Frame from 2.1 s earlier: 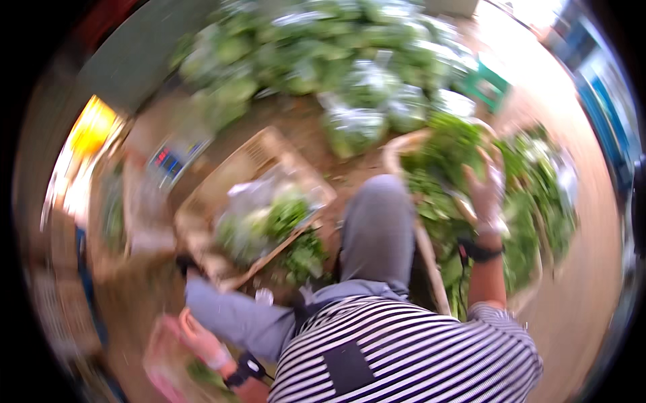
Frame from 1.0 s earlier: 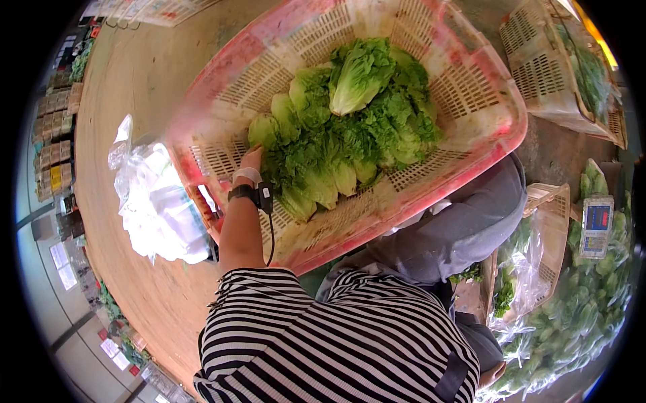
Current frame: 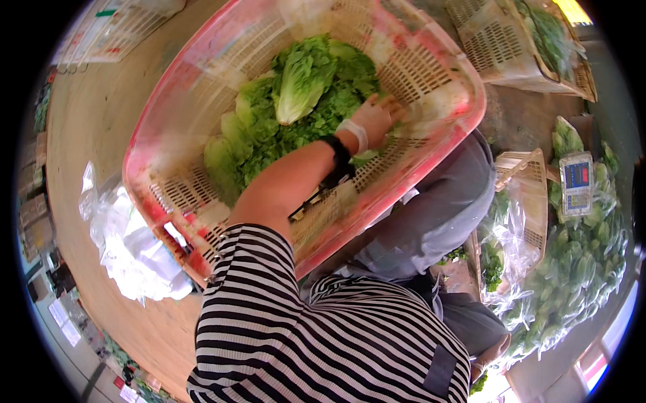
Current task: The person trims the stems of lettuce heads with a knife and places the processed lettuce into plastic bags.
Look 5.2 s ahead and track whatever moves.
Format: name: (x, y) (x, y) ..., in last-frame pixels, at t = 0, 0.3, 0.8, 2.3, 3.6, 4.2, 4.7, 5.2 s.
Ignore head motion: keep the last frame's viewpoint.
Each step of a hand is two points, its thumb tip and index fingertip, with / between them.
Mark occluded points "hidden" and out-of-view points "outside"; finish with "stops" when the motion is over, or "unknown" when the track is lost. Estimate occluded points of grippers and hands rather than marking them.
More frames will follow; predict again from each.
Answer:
pale green lettuce head: (365, 116) (362, 132) (353, 132) (339, 107) (461, 354) (438, 372) (448, 360) (451, 362)
left hand: (389, 135)/(405, 113) (383, 131)/(371, 112) (370, 138)/(368, 116) (338, 141)/(369, 119) (487, 366)/(481, 358) (449, 389)/(456, 380) (465, 381)/(462, 374) (492, 373)/(490, 363)
right hand: (508, 335)/(511, 332) (505, 338)/(508, 335) (503, 338)/(505, 335) (503, 338)/(505, 335) (461, 385)/(473, 374) (452, 400)/(451, 397) (426, 402)/outside (449, 381)/(460, 364)

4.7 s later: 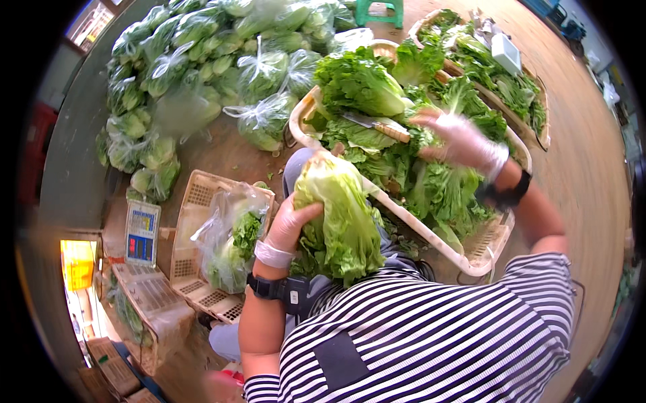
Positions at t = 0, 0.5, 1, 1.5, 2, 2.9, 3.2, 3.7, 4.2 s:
pale green lettuce head: (337, 214) (338, 191) (303, 232) (321, 229) (327, 235) (367, 233) (276, 238) (261, 255) (285, 223)
wooden-handled knife: (378, 125) (378, 125) (378, 125) (378, 125) (387, 121) (443, 201) (380, 124) (371, 151) (371, 151)
loose lettuce leaf: hidden hidden (325, 221) (414, 151) (365, 135) stops
left hand: (321, 204)/(327, 186) (271, 180)/(280, 162) (282, 211)/(276, 189) (309, 208)/(296, 188) (331, 230)/(303, 182) (369, 233)/(348, 195) (218, 241)/(240, 206) (212, 246)/(227, 228) (222, 270)/(224, 261)
right hand: (419, 157)/(412, 123) (357, 178)/(330, 177) (302, 190)/(298, 166) (384, 121)/(376, 117) (389, 129)/(392, 121) (436, 210)/(441, 203) (402, 144)/(400, 132) (266, 207)/(255, 214) (281, 199)/(265, 207)

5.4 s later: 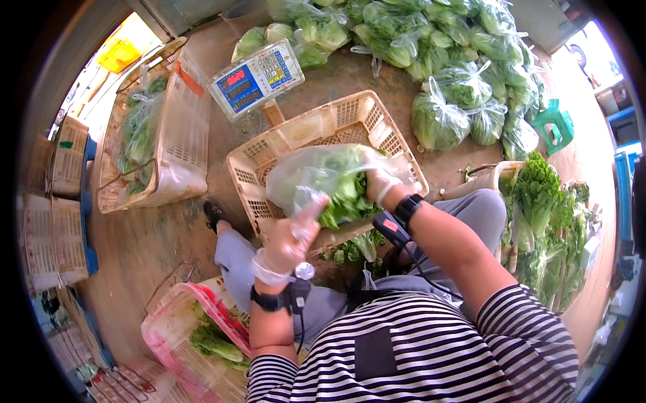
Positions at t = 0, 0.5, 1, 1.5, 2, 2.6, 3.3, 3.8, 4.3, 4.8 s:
pale green lettuce head: (345, 181) (362, 179) (362, 179) (324, 161) (334, 179) hidden hidden hidden hidden hidden
clear plastic bag of lettuce: (323, 184) (341, 177) (341, 174) (321, 164) (326, 182) (312, 188) (327, 182) (327, 175) (324, 182) (321, 181)
left hand: (321, 227)/(330, 200) (286, 193)/(270, 178) (328, 186)/(309, 174) (214, 187)/(229, 172) (225, 185)/(244, 177) (330, 213)/(341, 187) (308, 186)/(304, 201) (300, 197)/(311, 190) (363, 215)/(351, 217) (289, 216)/(290, 228)
right hand: (357, 150)/(340, 158) (335, 204)/(331, 193) (400, 173)/(411, 166) (414, 117)/(403, 122) (406, 155)/(415, 123) (320, 186)/(305, 162) (379, 133)/(381, 139) (370, 134)/(363, 126) (365, 137)/(361, 131) (336, 126)/(340, 153)

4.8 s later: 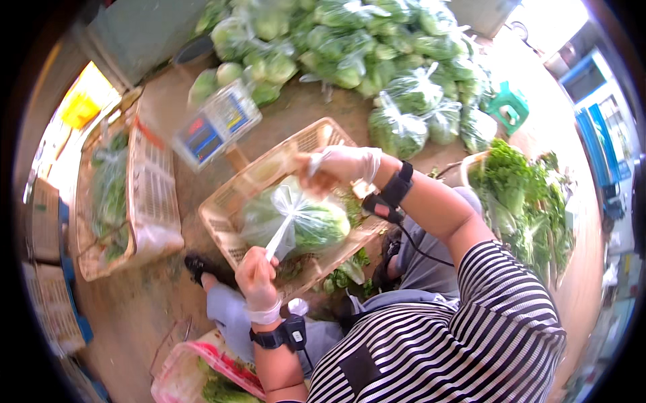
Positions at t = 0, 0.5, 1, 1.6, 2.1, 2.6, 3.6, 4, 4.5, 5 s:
clear plastic bag of lettuce: (295, 220) (398, 64) hidden hidden hidden hidden hidden hidden hidden hidden
clear plastic bag: hidden hidden hidden (324, 375) outside (272, 354) (314, 324) (298, 358) (294, 367) (337, 353)
left hand: (272, 261)/(275, 272) (227, 359)/(208, 352) (330, 362)/(323, 363) (331, 386)/(329, 385) outside (192, 397)/(205, 389) (294, 341)/(269, 343) (293, 395)/(298, 399) (286, 369)/(237, 374) (298, 346)/(278, 315)
right hand: (299, 164)/(308, 190) (453, 7)/(446, 10) (407, 122)/(393, 124) (375, 219)/(368, 220) (344, 382)/(322, 370) (345, 336)/(318, 327) (317, 263)/(311, 262) (304, 328)/(277, 298) (321, 352)/(306, 355) (358, 338)/(340, 342)

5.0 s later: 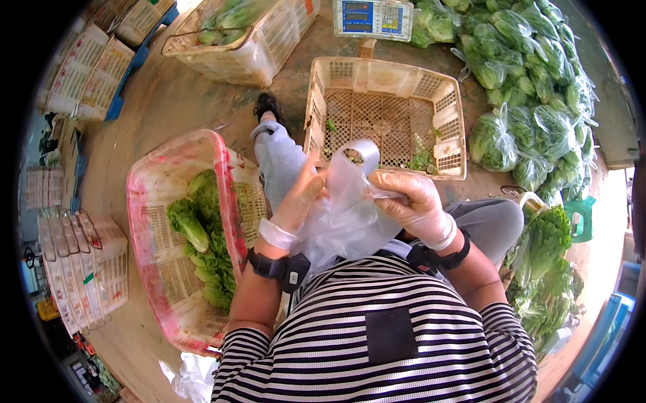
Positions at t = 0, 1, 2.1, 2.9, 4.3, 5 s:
clear plastic bag: (341, 212) (383, 191) (355, 172) (336, 180) (402, 161) (407, 165)
left hand: (316, 178)/(315, 157) (381, 134)/(378, 115) (421, 191)/(414, 184) (315, 178)/(291, 153) (364, 202)/(351, 199) (289, 117)/(297, 119)
right hand: (376, 201)/(368, 178) (425, 200)/(420, 198) (424, 173)/(419, 183) (402, 187)/(407, 194) (498, 138)/(493, 144) (494, 182)/(500, 160)

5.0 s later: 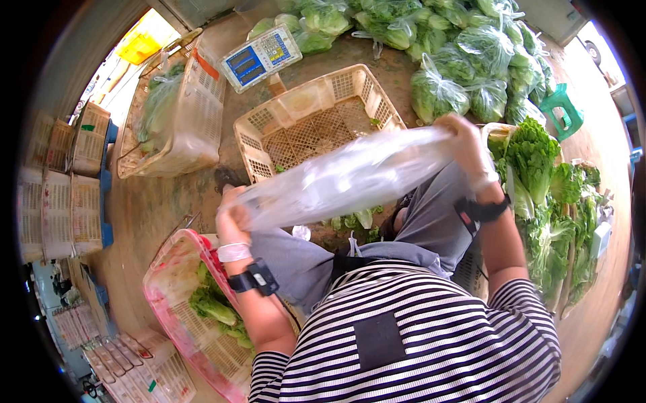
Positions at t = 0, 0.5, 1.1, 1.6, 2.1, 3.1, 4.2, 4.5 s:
dark green lettuce head: (531, 155) (531, 155) (531, 155) (531, 155) (536, 156) (532, 158) (332, 146) (346, 122)
clear plastic bag: (343, 178) (331, 158) (287, 88) (341, 143) (333, 151) (329, 155) (321, 139) (325, 138)
left hand: (230, 191)/(239, 188) (240, 174)/(237, 170) (252, 155)/(257, 152) (267, 137)/(284, 144) (280, 162)/(248, 156) (276, 176)/(269, 178) (251, 149)/(264, 135) (246, 154)/(270, 139)
right hand: (440, 142)/(435, 117) (412, 93)/(410, 88) (383, 60)/(376, 59) (396, 113)/(404, 88) (528, 180)/(553, 167) (523, 190)/(545, 185) (355, 150)/(348, 130) (388, 162)/(380, 144)

